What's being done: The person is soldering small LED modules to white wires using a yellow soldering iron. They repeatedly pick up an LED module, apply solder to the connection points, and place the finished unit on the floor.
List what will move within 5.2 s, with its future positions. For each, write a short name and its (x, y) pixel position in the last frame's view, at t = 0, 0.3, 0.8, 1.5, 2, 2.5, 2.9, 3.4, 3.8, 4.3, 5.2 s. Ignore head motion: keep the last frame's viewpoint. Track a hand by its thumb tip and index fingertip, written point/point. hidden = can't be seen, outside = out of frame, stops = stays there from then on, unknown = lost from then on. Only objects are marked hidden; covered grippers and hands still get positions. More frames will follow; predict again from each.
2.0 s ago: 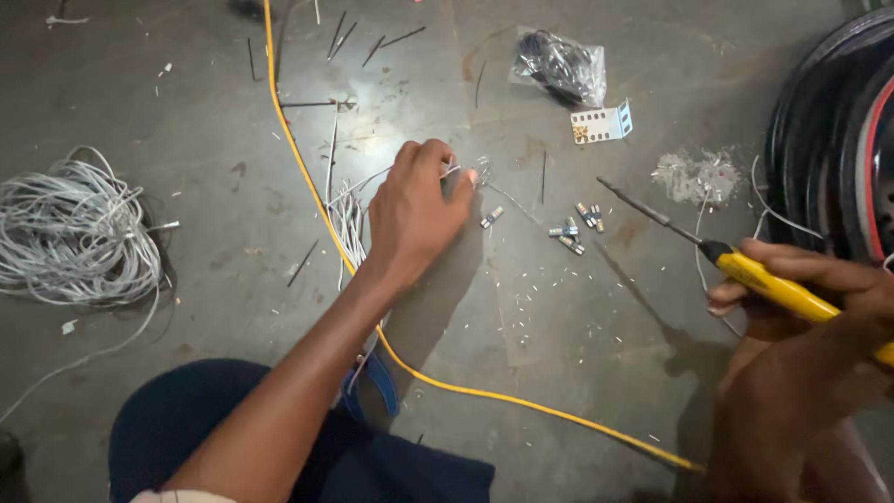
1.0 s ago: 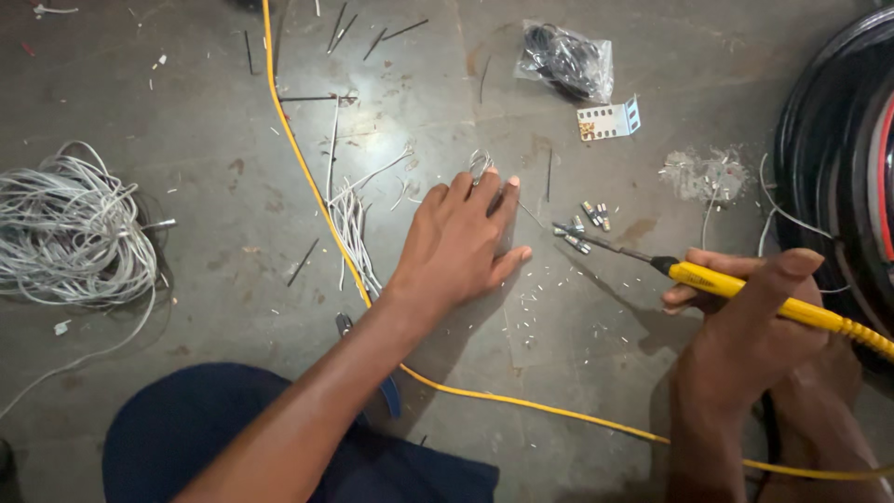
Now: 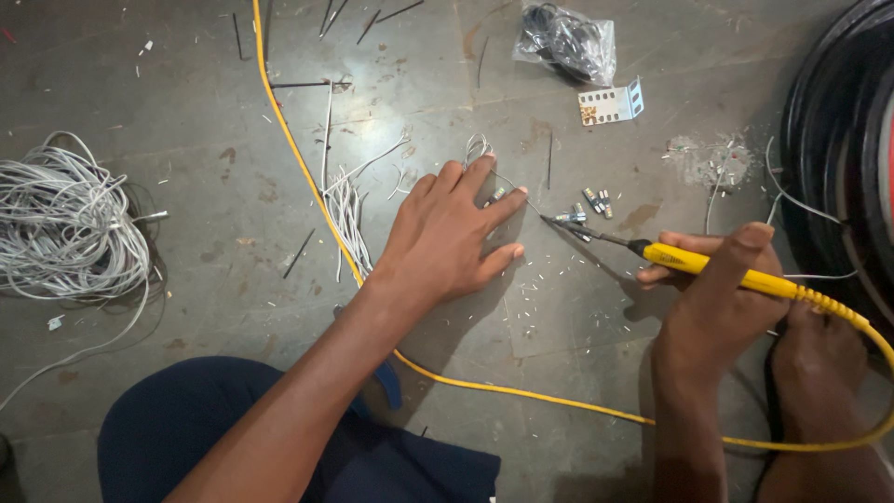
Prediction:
yellow soldering iron: (676, 258) (673, 255) (680, 258) (645, 244) (617, 207) (620, 218) (636, 231) (647, 244) (613, 236) (585, 221) (666, 261)
left hand: (513, 255)/(520, 193) (514, 255)/(520, 193) (450, 236)/(437, 156) (440, 194)/(438, 193) (448, 197)/(442, 196) (446, 189)/(441, 193) (453, 194)/(446, 195) (460, 205)/(453, 205) (457, 203)/(449, 206) (460, 200)/(453, 205) (451, 199)/(449, 207)
right hand: (759, 228)/(685, 245) (757, 229)/(678, 248) (774, 240)/(688, 248) (718, 239)/(668, 247) (637, 204)/(636, 214) (653, 219)/(640, 227) (673, 227)/(662, 228) (659, 245)/(648, 225) (649, 200)/(608, 208) (613, 213)/(621, 209) (680, 267)/(670, 310)

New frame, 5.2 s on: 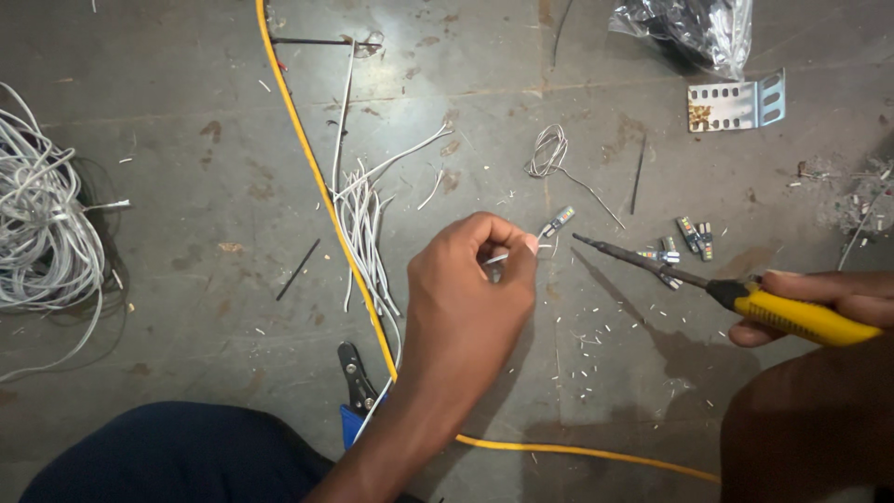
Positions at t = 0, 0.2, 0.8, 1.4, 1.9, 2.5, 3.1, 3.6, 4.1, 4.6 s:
yellow soldering iron: (767, 307) (767, 307) (761, 307) (765, 307) (779, 304) (852, 302) (827, 286) (879, 229) (766, 274) (751, 276)
short white wire lead: (499, 258) (500, 262) (501, 256) (536, 239) (535, 243) (504, 249) stops
left hand: (530, 243)/(522, 252) (535, 236)/(524, 246) (530, 234)/(520, 244) (536, 238)/(553, 256) (535, 245)/(531, 244) stops
right hand: (790, 319)/(764, 368) (795, 304)/(737, 324) (827, 318)/(740, 309) (809, 334)/(776, 282) (790, 306)/(731, 365) (852, 300)/(796, 334) outside/(847, 268) outside/(869, 254) (860, 300)/(805, 292) (847, 318)/(819, 278)

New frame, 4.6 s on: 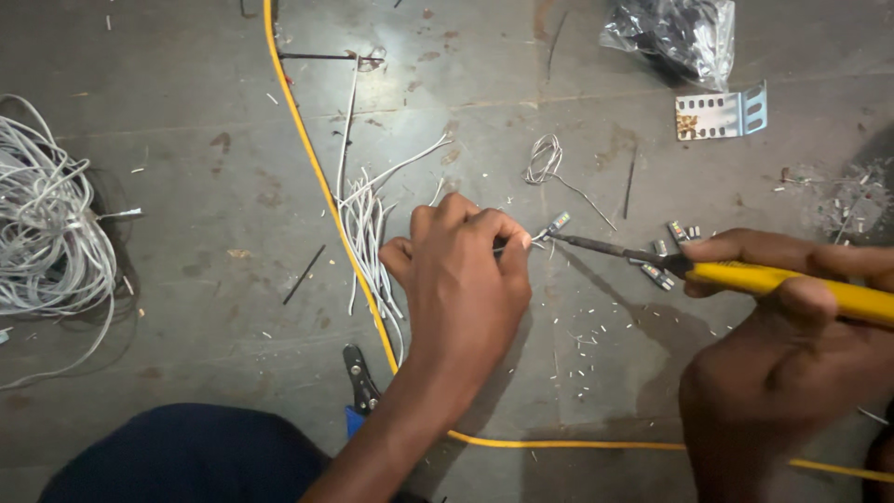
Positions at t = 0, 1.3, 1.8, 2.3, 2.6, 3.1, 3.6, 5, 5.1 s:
yellow soldering iron: (729, 277) (744, 284) (737, 287) (730, 289) (729, 290) (714, 288) (691, 283) (674, 273) (679, 275)
short white wire lead: (500, 249) (530, 236) (536, 236) (534, 233) (538, 233) (540, 234) (539, 236) hidden hidden
left hand: (522, 241)/(520, 244) (511, 237)/(515, 246) (517, 233)/(523, 241) (510, 229)/(520, 237) (512, 225)/(505, 232) (510, 228)/(506, 230) (502, 233)/(504, 232) stops
right hand: (815, 315)/(792, 279) (840, 337)/(748, 296) (824, 335)/(746, 300) (816, 339)/(740, 305) (816, 322)/(721, 310) (790, 316)/(772, 292) (745, 288)/(742, 280) (718, 269)/(727, 265) (729, 276)/(733, 264)

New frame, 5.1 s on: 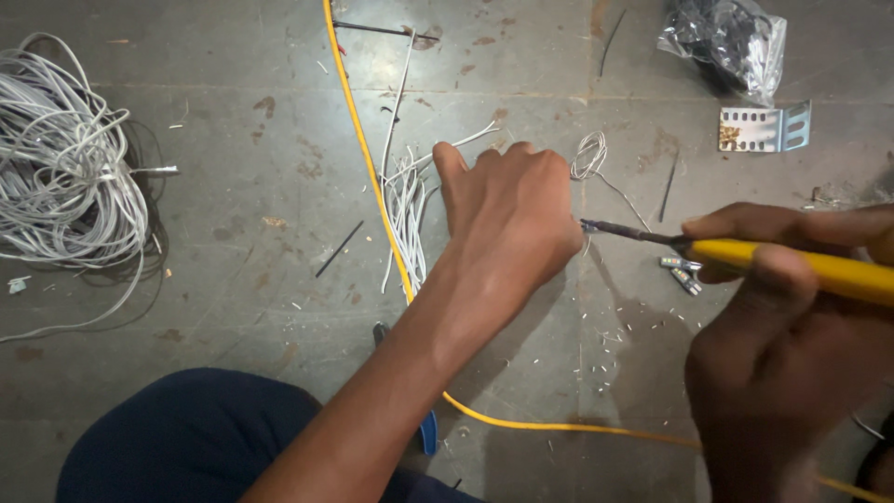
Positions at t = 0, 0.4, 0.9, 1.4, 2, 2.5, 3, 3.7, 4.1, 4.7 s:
yellow soldering iron: (732, 254) (734, 255) (723, 252) (742, 254) (799, 295) outside (874, 272) (861, 268) (839, 264) (830, 259)
small LED module: (596, 225) (599, 225) (600, 224) (599, 225) (602, 227) (716, 266) (732, 277) (723, 260) (713, 255) (708, 257)
short white wire lead: hidden hidden hidden hidden (581, 227) (674, 252) (642, 256) (654, 240) (661, 234) (651, 239)
left hand: (535, 214)/(542, 216) (539, 213)/(546, 214) (539, 211)/(545, 211) (539, 211)/(545, 213) (551, 213)/(539, 213) (661, 245)/(631, 254) (709, 277)/(686, 285) (710, 250)/(678, 248) (705, 245)/(671, 235) (696, 244)/(671, 230)
right hand: (789, 252)/(782, 247) (786, 260)/(793, 249) (767, 254)/(791, 251) (807, 254)/(800, 237) (835, 348)/(815, 336) (801, 327)/(871, 275) (728, 293)/(774, 262) (716, 288)/(761, 262) (700, 284)/(743, 260) (703, 277)/(741, 255)

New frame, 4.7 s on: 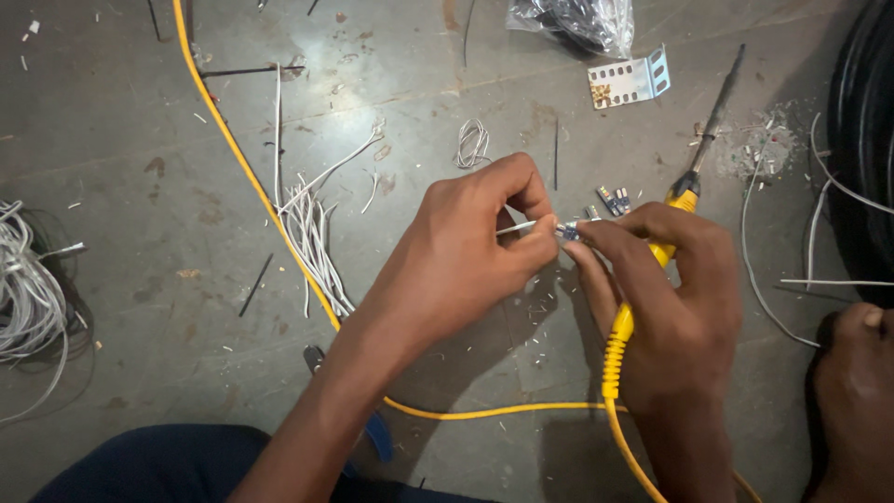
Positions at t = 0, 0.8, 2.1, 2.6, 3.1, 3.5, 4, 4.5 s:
yellow soldering iron: (676, 214) (757, 238) (712, 243) (690, 249) (664, 276) (597, 308) (572, 313) (558, 310)
small LED module: (571, 233) (477, 251) (473, 237) (472, 232) (470, 239) (467, 245) stops
short white wire lead: (515, 228) (441, 248) (437, 241) (437, 235) (434, 238) (450, 244) stops
left hand: (555, 224)/(533, 214) (455, 248)/(444, 241) (440, 229)/(431, 230) (447, 236)/(436, 225) (448, 237)/(437, 230) (442, 237)/(435, 236) stops
right hand: (578, 252)/(596, 227) (767, 230)/(779, 222) (775, 249)/(736, 253) (757, 263)/(717, 268) (727, 306)/(699, 304) (590, 309)/(629, 319) (562, 322)/(616, 313) (535, 313)/(583, 309)

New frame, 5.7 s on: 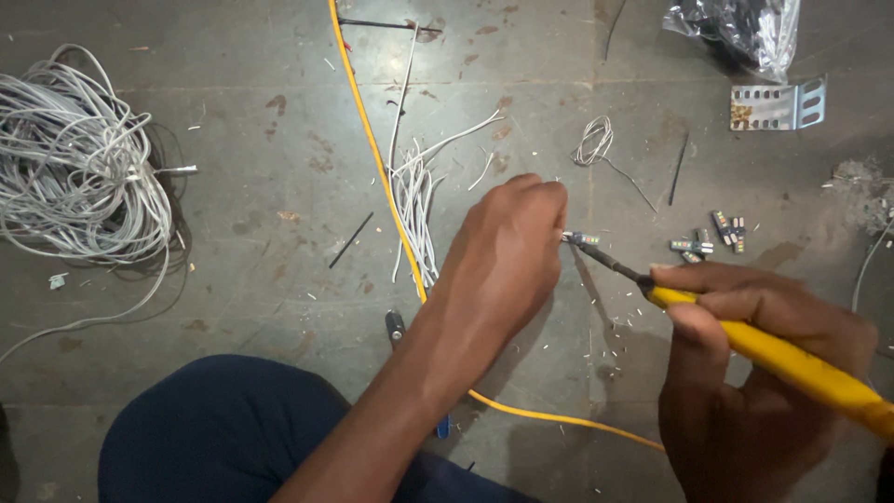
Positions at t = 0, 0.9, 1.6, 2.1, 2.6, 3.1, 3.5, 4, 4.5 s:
yellow soldering iron: (698, 312) (700, 313) (725, 309) (732, 310) (736, 308) (730, 306) (721, 305) (745, 312) (760, 311)
left hand: (547, 223)/(547, 223) (548, 220)/(549, 222) (553, 222)/(551, 221) (558, 222)/(556, 218) (564, 221)/(557, 216) stops
right hand: (679, 300)/(738, 318) (682, 300)/(737, 311) (708, 283)/(772, 308) (717, 292)/(769, 308) (723, 291)/(760, 311) (715, 294)/(769, 302) (699, 289)/(751, 295) (725, 292)/(772, 308) (753, 291)/(807, 308)

